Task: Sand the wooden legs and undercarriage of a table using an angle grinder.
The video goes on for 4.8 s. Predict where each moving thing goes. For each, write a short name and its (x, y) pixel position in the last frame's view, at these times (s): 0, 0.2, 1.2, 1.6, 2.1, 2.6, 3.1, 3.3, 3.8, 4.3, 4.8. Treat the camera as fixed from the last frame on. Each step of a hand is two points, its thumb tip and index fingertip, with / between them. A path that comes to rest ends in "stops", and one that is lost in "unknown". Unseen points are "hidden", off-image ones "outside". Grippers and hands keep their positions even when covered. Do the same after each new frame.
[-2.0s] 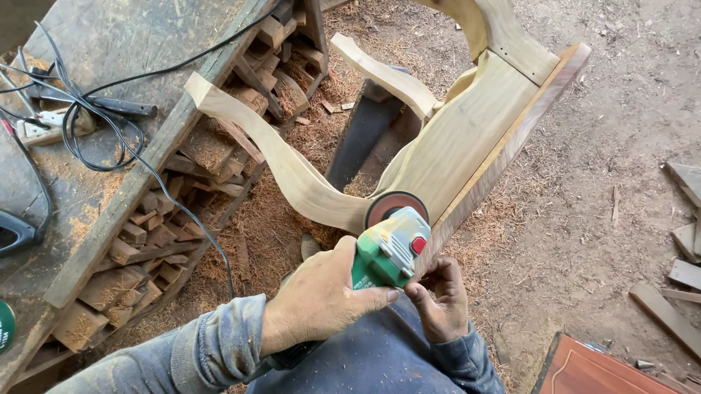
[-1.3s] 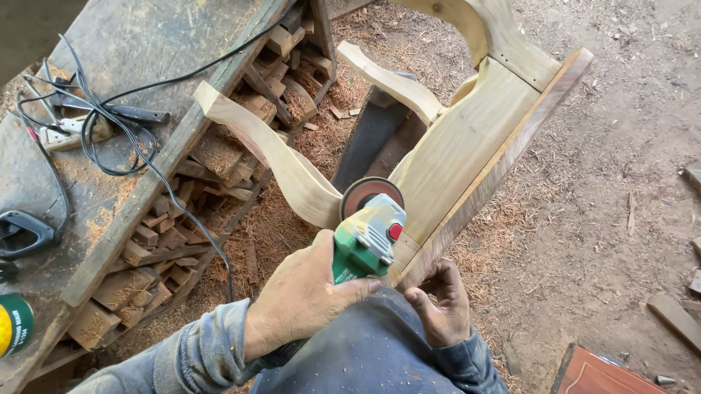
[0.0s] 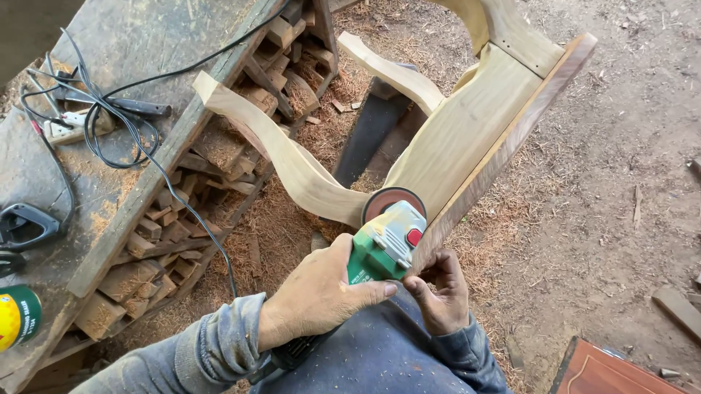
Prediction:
green angle grinder: (372, 256) (369, 254) (356, 245) (377, 252) (371, 248) (342, 230) (362, 196) (433, 157) (499, 113) (502, 120) (494, 112)
left hand: (391, 290)/(353, 262) (388, 287)/(348, 259) (377, 281)/(346, 250) (394, 287)/(358, 259) (390, 282)/(351, 256) (365, 263)/(327, 234) (392, 205)/(382, 195) (457, 165)/(444, 167) (533, 115)/(520, 116) (536, 127)/(522, 118) (532, 119)/(516, 117)
right hand: (411, 281)/(425, 266) (412, 280)/(425, 265) (412, 281)/(427, 267) (411, 283)/(422, 269) (411, 285)/(422, 270) (409, 284)/(423, 271) (421, 247)/(453, 212) (429, 243)/(472, 198) (448, 219)/(448, 206) (453, 221)/(438, 216) (448, 223)/(443, 213)

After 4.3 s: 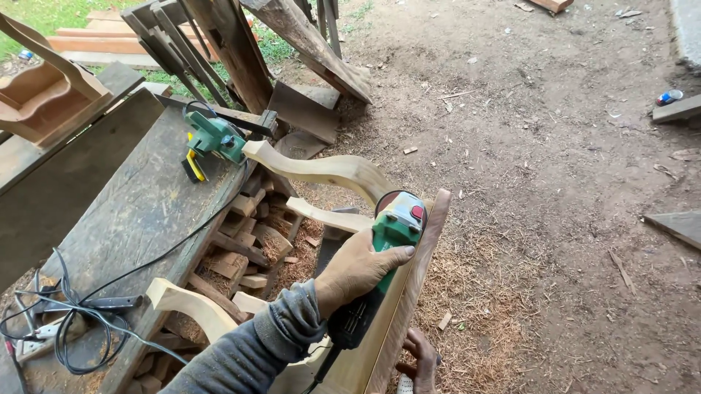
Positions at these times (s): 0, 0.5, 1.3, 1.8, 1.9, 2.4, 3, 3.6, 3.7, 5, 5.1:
green angle grinder: (386, 250) (376, 245) (372, 240) (362, 234) (361, 233) (353, 230) (385, 243) (385, 233) (387, 231) (373, 220) (371, 218)
left hand: (409, 252)/(406, 241) (403, 246)/(400, 242) (398, 242)/(395, 237) (389, 234)/(382, 230) (387, 233)/(375, 229) (380, 231)/(361, 223) (408, 245)/(407, 239) (410, 235)/(410, 234) (411, 233)/(410, 231) (401, 220)/(396, 221) (397, 218)/(393, 219)
right hand: (416, 329)/(406, 323) (408, 334)/(408, 320) (413, 327)/(407, 323) (412, 328)/(404, 321) (413, 326)/(402, 320) (411, 326)/(402, 320) (414, 326)/(405, 322) (412, 326)/(406, 325) (411, 326)/(406, 325) (404, 327)/(401, 327) (402, 329)/(399, 326)

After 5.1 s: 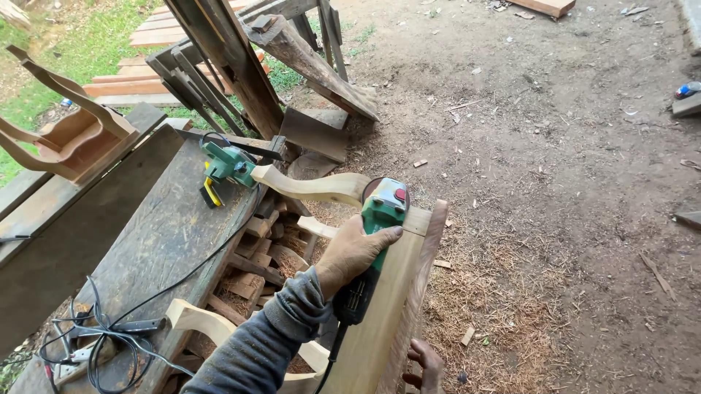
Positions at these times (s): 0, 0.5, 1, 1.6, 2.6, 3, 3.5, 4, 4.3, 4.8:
green angle grinder: (373, 231) (375, 245) (384, 255) (360, 240) (344, 229) (363, 242) (382, 251) (368, 244) (355, 238) (346, 232)
left hand: (399, 230)/(396, 231) (395, 240)/(396, 240) (405, 255)/(406, 248) (384, 242)/(384, 236) (370, 235)/(345, 223) (382, 242)/(377, 240) (401, 251)/(398, 252) (391, 250)/(388, 237) (378, 244)/(366, 227) (370, 240)/(351, 223)
right hand: (419, 340)/(417, 337) (421, 342)/(413, 335) (410, 354)/(412, 336) (416, 339)/(411, 333) (414, 338)/(406, 332) (419, 335)/(408, 328) (414, 336)/(404, 330) stops

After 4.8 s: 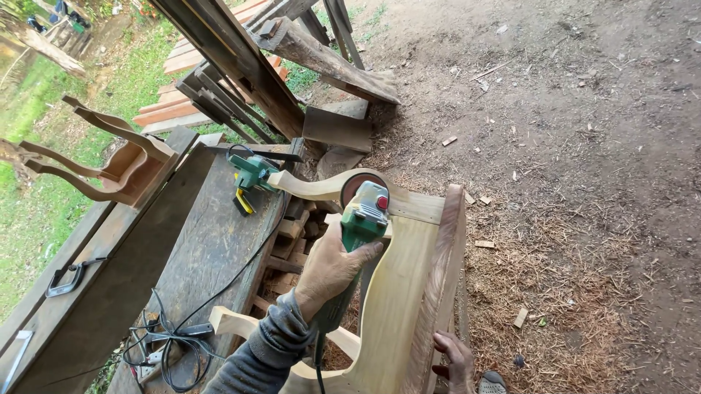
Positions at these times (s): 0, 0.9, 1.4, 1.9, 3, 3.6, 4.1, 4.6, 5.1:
green angle grinder: (355, 239) (363, 237) (391, 238) (381, 232) (346, 218) (322, 218) (382, 241) (389, 243) (365, 235)
left hand: (379, 244)/(361, 228) (378, 226)/(378, 231) (409, 230)/(404, 239) (403, 228)/(399, 228) (367, 214)/(360, 214) (337, 204)/(336, 212) (398, 237)/(396, 239) (407, 244)/(403, 245) (387, 234)/(382, 230)
right hand: (442, 334)/(438, 329) (429, 335)/(428, 325) (428, 332)/(425, 328) (416, 356)/(423, 334) (411, 356)/(417, 337) (419, 350)/(418, 335) (416, 363)/(415, 337) stops

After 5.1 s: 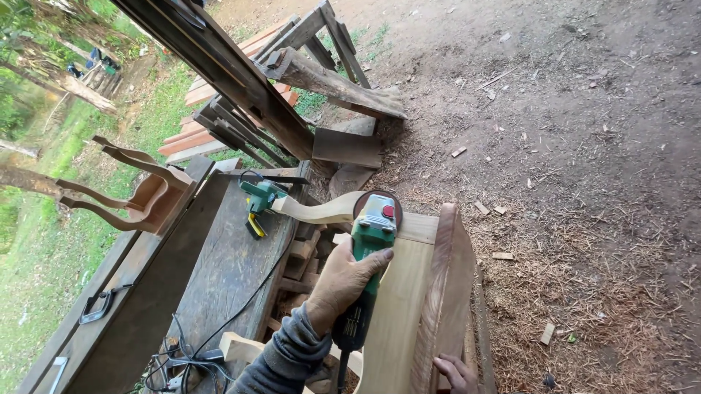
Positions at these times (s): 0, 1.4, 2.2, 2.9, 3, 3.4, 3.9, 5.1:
green angle grinder: (368, 254) (350, 253) (393, 272) (363, 259) (361, 257) (346, 255) (327, 252) (386, 269)
left hand: (390, 252)/(386, 248) (363, 243)/(361, 246) (410, 271)/(408, 270) (384, 258)/(380, 249) (381, 258)/(375, 249) (366, 251)/(357, 247) (341, 245)/(336, 245) (406, 266)/(404, 256)
right hand: (435, 379)/(436, 358) (437, 384)/(440, 357) (441, 385)/(439, 361) (439, 388)/(441, 364) (438, 388)/(440, 363) (442, 385)/(443, 362) (450, 374)/(450, 351) (453, 353)/(447, 349)

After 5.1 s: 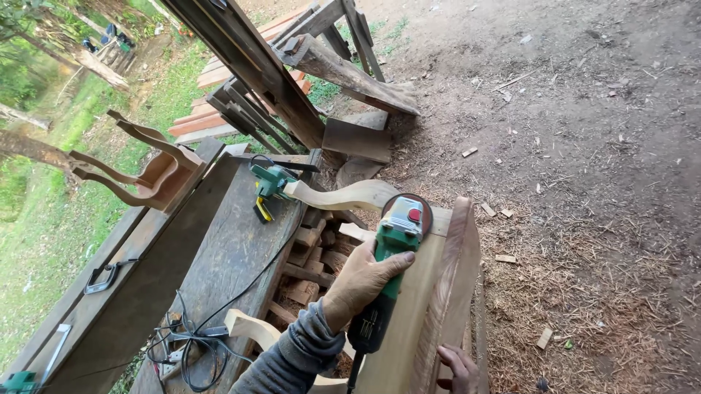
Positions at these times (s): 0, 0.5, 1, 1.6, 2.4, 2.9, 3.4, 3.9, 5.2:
green angle grinder: (391, 257) (369, 250) (350, 241) (268, 321) outside outside outside outside outside
left hand: (412, 256)/(410, 247) (392, 248)/(386, 234) (370, 238)/(361, 233) (269, 313)/(283, 305) outside outside outside outside outside
right hand: (448, 348)/(442, 345) (446, 355)/(439, 347) (448, 354)/(441, 348) outside/(468, 349) outside outside outside outside outside

